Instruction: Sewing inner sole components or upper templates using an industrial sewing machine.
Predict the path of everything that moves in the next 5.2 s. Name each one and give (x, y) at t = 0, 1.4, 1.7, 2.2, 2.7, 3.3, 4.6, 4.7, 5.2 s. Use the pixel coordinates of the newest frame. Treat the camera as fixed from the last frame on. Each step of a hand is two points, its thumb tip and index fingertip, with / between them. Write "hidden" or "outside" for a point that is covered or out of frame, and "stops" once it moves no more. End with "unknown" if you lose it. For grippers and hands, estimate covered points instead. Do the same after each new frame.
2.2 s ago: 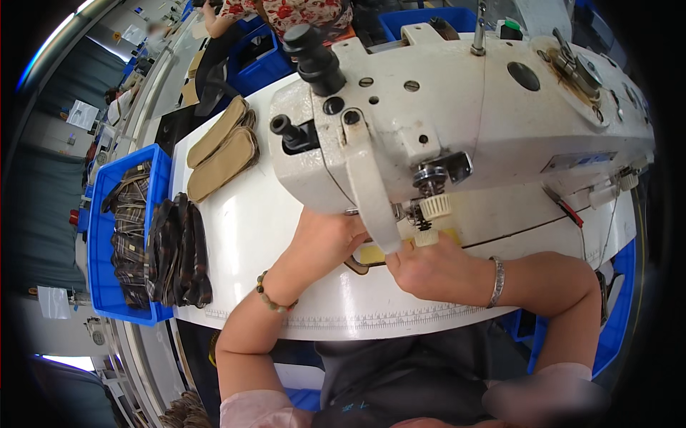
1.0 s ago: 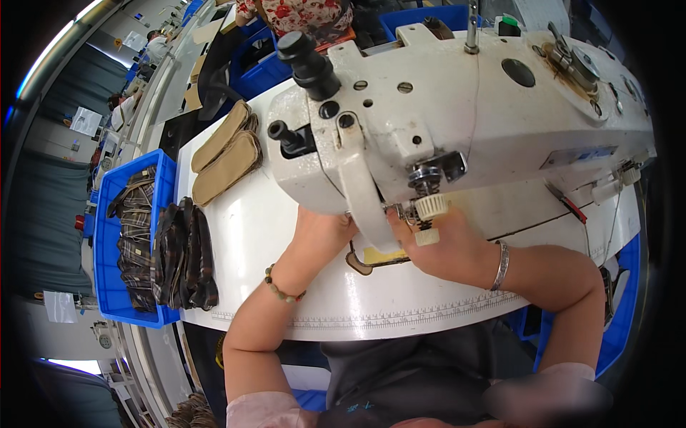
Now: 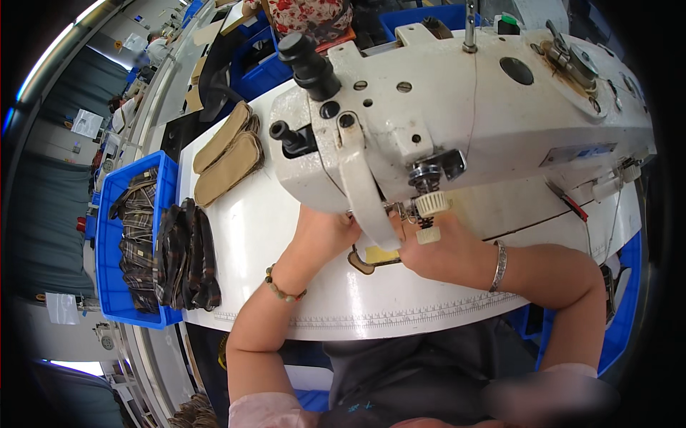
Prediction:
dark plaid slipper with tan insole: hidden (331, 224) (329, 224) (327, 218) (341, 226) (319, 217) (317, 222) stops
left hand: (371, 210)/(364, 201) (373, 217)/(363, 191) (361, 209)/(355, 204) (353, 238)/(354, 217) (340, 214)/(360, 205) (367, 238)/(380, 219) (366, 234)/(380, 217) (370, 232)/(382, 216) (359, 233)/(372, 222)
right hand: (410, 249)/(411, 241) (407, 258)/(412, 256) (406, 245)/(396, 231) (401, 240)/(385, 225) (405, 230)/(388, 215) (407, 237)/(400, 228) (403, 258)/(405, 254) (406, 256)/(408, 251) (406, 250)/(399, 241)

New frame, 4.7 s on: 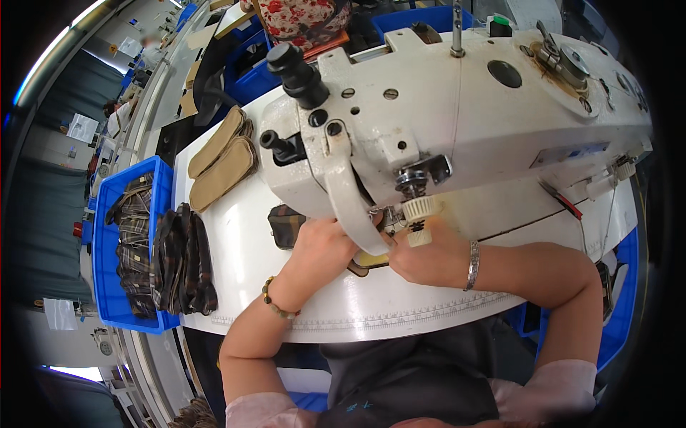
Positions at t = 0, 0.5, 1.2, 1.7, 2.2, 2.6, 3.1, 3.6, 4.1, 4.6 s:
dark plaid slipper with tan insole: (311, 225) (307, 226) (305, 234) (314, 236) (318, 242) (338, 262) (345, 264) (350, 269) (352, 272) (358, 275)
left hand: (363, 235)/(375, 219) (352, 236)/(365, 225) (350, 229)/(364, 222) (353, 228)/(360, 225) (351, 236)/(359, 228) (353, 230)/(358, 227) (344, 219)/(355, 212) (362, 232)/(372, 219) stops
right hand: (400, 258)/(401, 253) (400, 252)/(393, 243) (401, 239)/(399, 234) (395, 249)/(394, 243) (395, 246)/(383, 234) (397, 246)/(396, 239) (392, 239)/(390, 229) (402, 236)/(392, 232) (388, 253)/(390, 242) (395, 255)/(393, 249)

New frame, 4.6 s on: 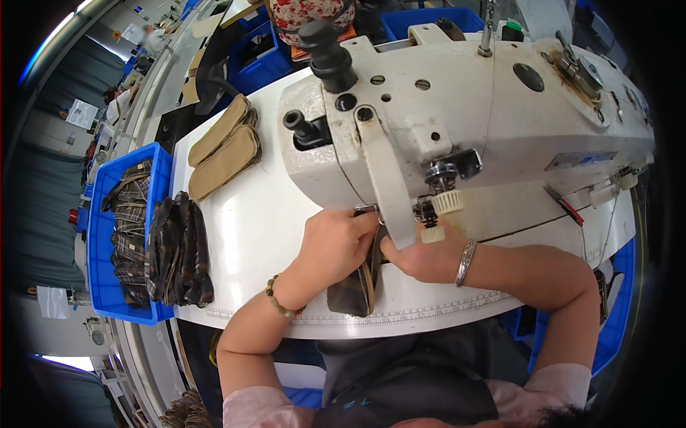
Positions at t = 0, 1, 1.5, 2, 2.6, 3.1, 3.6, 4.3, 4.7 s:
dark plaid slipper with tan insole: (361, 270) (361, 261) (375, 262) (372, 260) (373, 263) (380, 259) (380, 256) (377, 233) (381, 234)
left hand: (367, 229)/(378, 219) (341, 223)/(333, 239) (375, 263)/(391, 243) (370, 255)/(391, 235) (359, 251)/(380, 233) (373, 266)/(393, 244) (381, 252)/(393, 238) (377, 263)/(394, 248) (380, 256)/(395, 243)
right hand: (399, 251)/(398, 245) (398, 248)/(402, 242) (402, 280)/(407, 275) (402, 264)/(397, 247) (409, 269)/(415, 262) (402, 294)/(402, 273) (404, 280)/(408, 265) (406, 297)/(405, 272) (408, 286)/(406, 266)

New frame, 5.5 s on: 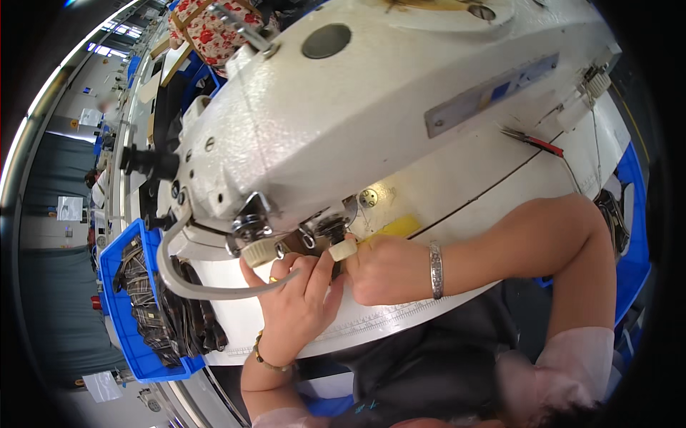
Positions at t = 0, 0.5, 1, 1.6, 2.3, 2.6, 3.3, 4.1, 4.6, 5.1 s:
dark plaid slipper with tan insole: (311, 246) (306, 246) (315, 242) (329, 237) (328, 225) (325, 224) hidden hidden (313, 228) (293, 229)
left hand: (332, 280)/(333, 249) (329, 276)/(333, 260) (341, 272)/(346, 260) (352, 270)/(356, 256) (341, 233)/(337, 229) (321, 241)/(318, 238) (329, 240)/(335, 233) (320, 233)/(324, 230) (331, 232)/(331, 227) (327, 235)/(326, 235)
right hand: (369, 277)/(366, 262) (373, 282)/(366, 265) (377, 277)/(376, 267) (383, 287)/(386, 277) (379, 252)/(382, 250) (376, 252)/(382, 249) (377, 251)/(354, 234) (366, 239)/(364, 235) (358, 238)/(379, 236) (369, 236)/(378, 228)

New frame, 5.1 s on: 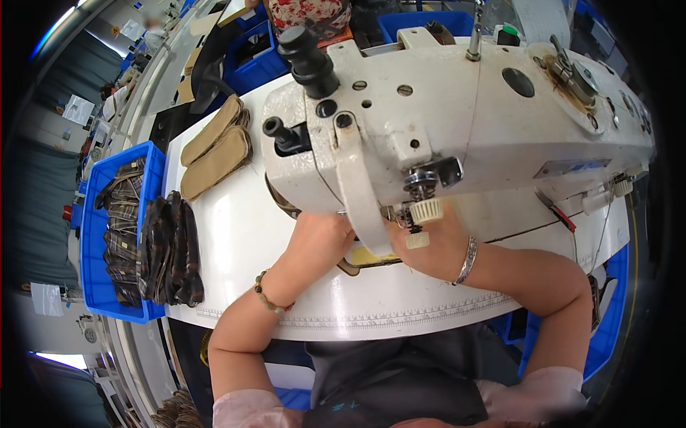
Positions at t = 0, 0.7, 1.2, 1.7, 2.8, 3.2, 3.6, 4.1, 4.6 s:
dark plaid slipper with tan insole: (322, 208) (331, 206) (328, 199) (320, 197) (319, 192) (322, 193) (318, 199) (312, 205) (315, 211)
left hand: (353, 225)/(353, 224) (347, 228)/(358, 213) (346, 227)/(359, 208) (350, 233)/(362, 218) (354, 227)/(361, 214) (357, 229)/(366, 215) (354, 233)/(367, 218) (353, 232)/(363, 215) (352, 231)/(358, 221)
right hand: (393, 240)/(402, 235) (396, 240)/(409, 230) (379, 232)/(393, 226) (396, 238)/(385, 228) (389, 225)/(399, 220) (385, 225)/(387, 217) (395, 233)/(396, 230) (396, 241)/(393, 233) (400, 243)/(410, 238)

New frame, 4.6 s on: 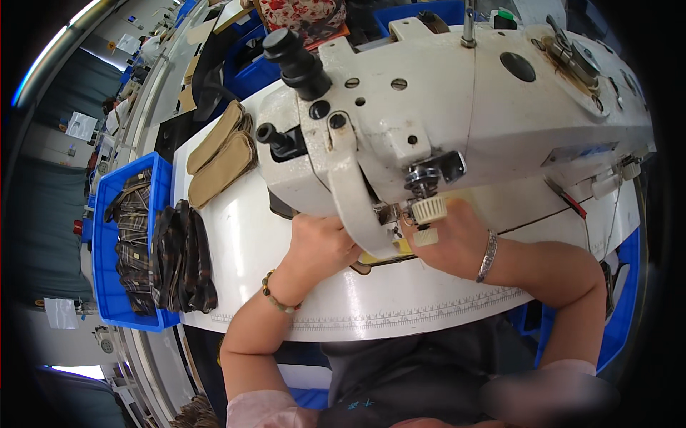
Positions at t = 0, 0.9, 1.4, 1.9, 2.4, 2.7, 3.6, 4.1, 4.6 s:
dark plaid slipper with tan insole: (322, 212) (312, 210) (310, 217) (314, 219) (312, 223) (311, 216) (315, 263) (552, 300) (600, 296)
left hand: (360, 230)/(366, 219) (357, 237)/(363, 228) (365, 239)/(380, 220) (355, 232)/(366, 220) (360, 231)/(369, 221) (352, 218)/(361, 211) (344, 290)/(348, 290) unknown
right hand: (409, 239)/(419, 234) (399, 242)/(387, 229) (408, 256)/(415, 255) (405, 254)/(412, 254) (401, 244)/(394, 234) (398, 242)/(402, 234) (388, 273)/(390, 260) (589, 318)/(592, 300) (609, 296)/(616, 285)

